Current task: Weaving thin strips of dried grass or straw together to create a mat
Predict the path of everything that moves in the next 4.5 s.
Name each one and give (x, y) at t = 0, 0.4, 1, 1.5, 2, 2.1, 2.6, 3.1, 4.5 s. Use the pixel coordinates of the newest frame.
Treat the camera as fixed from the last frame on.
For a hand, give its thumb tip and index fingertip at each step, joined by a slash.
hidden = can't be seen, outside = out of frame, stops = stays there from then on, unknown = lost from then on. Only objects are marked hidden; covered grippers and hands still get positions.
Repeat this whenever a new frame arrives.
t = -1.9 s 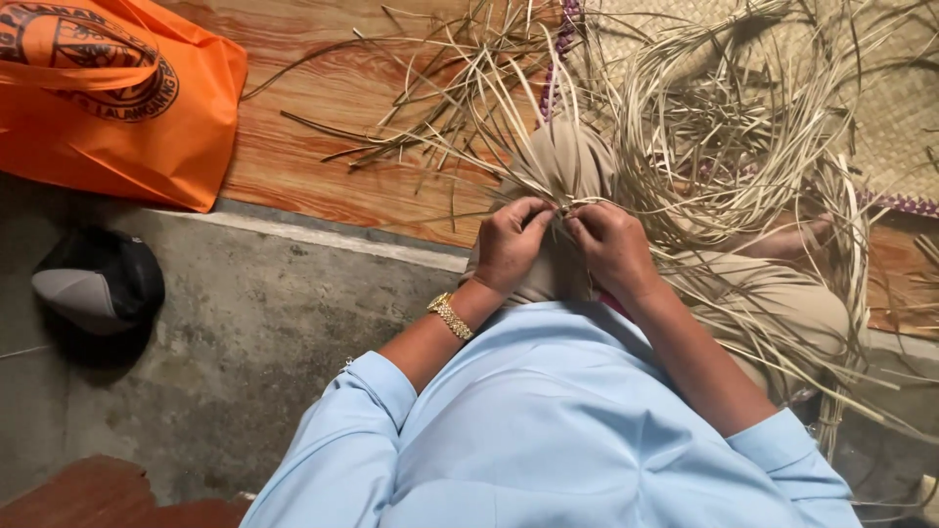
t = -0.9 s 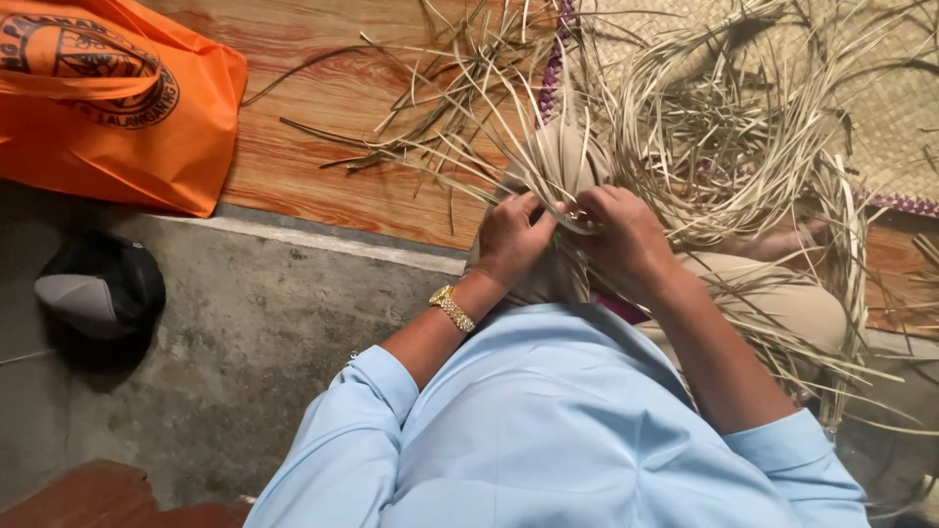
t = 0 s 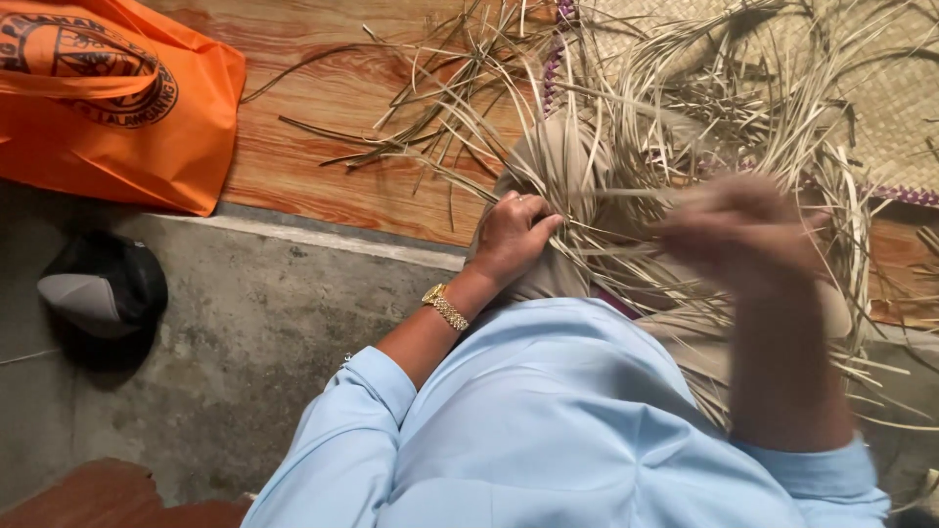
partly woven piece of straw strips: (565, 229) (571, 229) (565, 245) (575, 243) (572, 246) (577, 254) (578, 255) (575, 259) (577, 262)
tied bundle of long straw strips: (722, 158) (722, 158) (722, 158) (722, 158) (722, 158) (722, 158) (722, 158) (726, 193) (736, 200)
left hand: (562, 219)/(544, 225) (559, 216)/(546, 218) (440, 121)/(422, 140) (604, 261)/(608, 228) (590, 248)/(589, 233) (592, 251)/(590, 239) (594, 251)/(591, 240) (588, 248)/(587, 238) (589, 245)/(586, 239)
right hand: (605, 239)/(614, 229) (821, 84)/(894, 5) (594, 272)/(596, 268) (586, 263)/(591, 257) (847, 428)/(854, 398) (846, 455)/(831, 395) (677, 248)/(684, 227) (610, 241)/(626, 201) (610, 252)/(614, 213)

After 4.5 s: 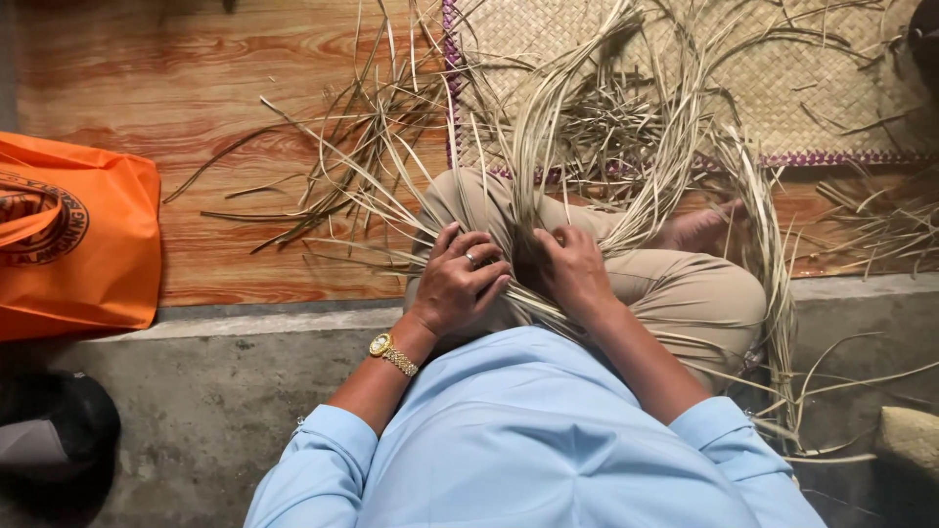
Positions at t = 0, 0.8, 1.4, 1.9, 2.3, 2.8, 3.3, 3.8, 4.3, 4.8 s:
partly woven piece of straw strips: (508, 292) (506, 282) (506, 280) (508, 278) (506, 279) (483, 269) (469, 295) (492, 282) (511, 274) (511, 274)
tied bundle of long straw strips: (631, 205) (656, 176) (696, 118) (668, 124) (772, 61) (606, 155) (599, 163) stops
left hand: (511, 275)/(508, 270) (511, 271)/(508, 257) (507, 262)/(506, 253) (507, 263)/(505, 253) (508, 260)/(506, 252) (422, 280)/(416, 305) (454, 210)/(463, 215) (283, 166)/(204, 173) (444, 130)/(454, 122) (456, 54)/(468, 48)
right hand: (545, 269)/(538, 232) (619, 176)/(622, 172) (724, 132)/(686, 125) (663, 182)/(640, 238) (776, 114)/(792, 119) (620, 215)/(638, 177) (506, 331)/(505, 317) (531, 317)/(523, 284) (727, 261)/(730, 250) (721, 264)/(718, 256)

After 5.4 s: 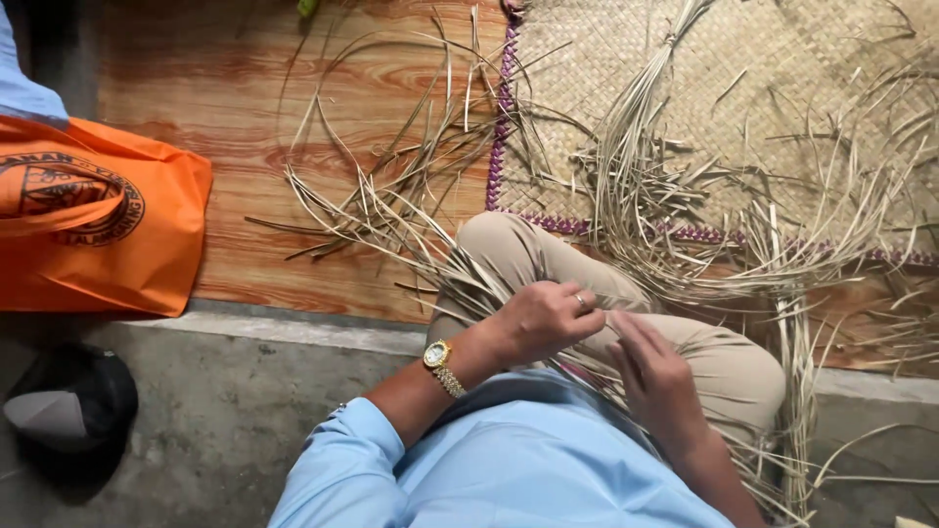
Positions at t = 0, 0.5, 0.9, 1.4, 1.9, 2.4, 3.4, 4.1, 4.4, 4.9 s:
single thin straw strip: (606, 312) (539, 252) (573, 298) (556, 283) (556, 287) (573, 295) (607, 311) (637, 312) (640, 313) (618, 305)
left hand: (593, 316)/(591, 320) (504, 270)/(492, 278) (563, 313)/(566, 305) (555, 277)/(555, 268) (556, 268)/(554, 258) (579, 270)/(575, 262) (450, 91)/(451, 96) (639, 321)/(633, 306) (603, 321)/(591, 334) (602, 287)/(609, 276)
right hand: (612, 349)/(613, 316) (735, 295)/(742, 290) (596, 271)/(590, 283) (556, 291)/(551, 292) (557, 306)/(554, 310) (572, 315)/(576, 339) (721, 467)/(737, 483) (645, 342)/(643, 339) (682, 312)/(684, 313) (629, 310)/(624, 303)

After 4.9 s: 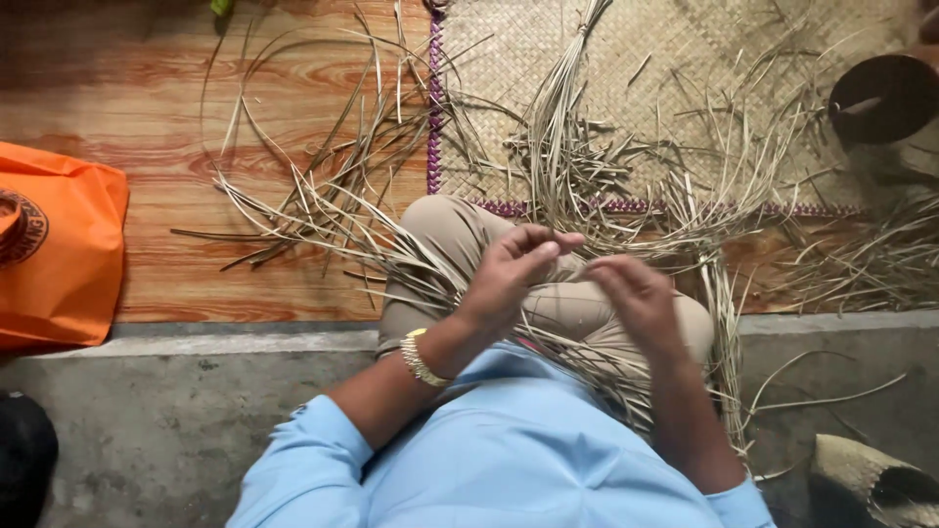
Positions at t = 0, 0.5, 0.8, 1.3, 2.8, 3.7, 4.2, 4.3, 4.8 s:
single thin straw strip: (577, 267) (551, 267) (538, 266) (582, 253) (604, 277) (653, 271) (596, 275) (604, 284) (591, 277)
left hand: (560, 248)/(566, 238) (553, 227)/(546, 222) (537, 204)/(529, 197) (577, 218)/(581, 210) (589, 281)/(587, 295) (564, 299)/(546, 309) (558, 280)/(564, 282) (580, 290)/(587, 293) (519, 175)/(527, 172)
right hand: (587, 273)/(582, 266) (558, 312)/(561, 330) (542, 349)/(553, 362) (574, 318)/(565, 304) (634, 254)/(640, 255) (757, 234)/(759, 228) (636, 326)/(631, 291) (611, 304)/(605, 286) (641, 351)/(637, 358)

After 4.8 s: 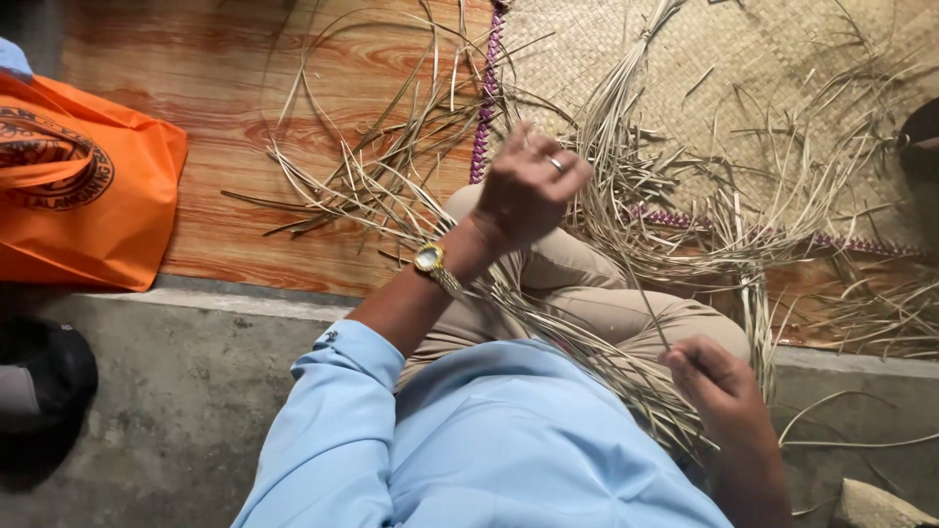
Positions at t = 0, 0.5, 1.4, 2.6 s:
single thin straw strip: (634, 279) (585, 259) (604, 280) (592, 309)
left hand: (575, 167)/(583, 166) (406, 76)/(415, 73) (578, 213)/(587, 222) (373, 92)/(380, 88)
right hand: (674, 361)/(669, 367) (730, 394)/(722, 403) (636, 349)/(630, 355) (799, 474)/(785, 467)

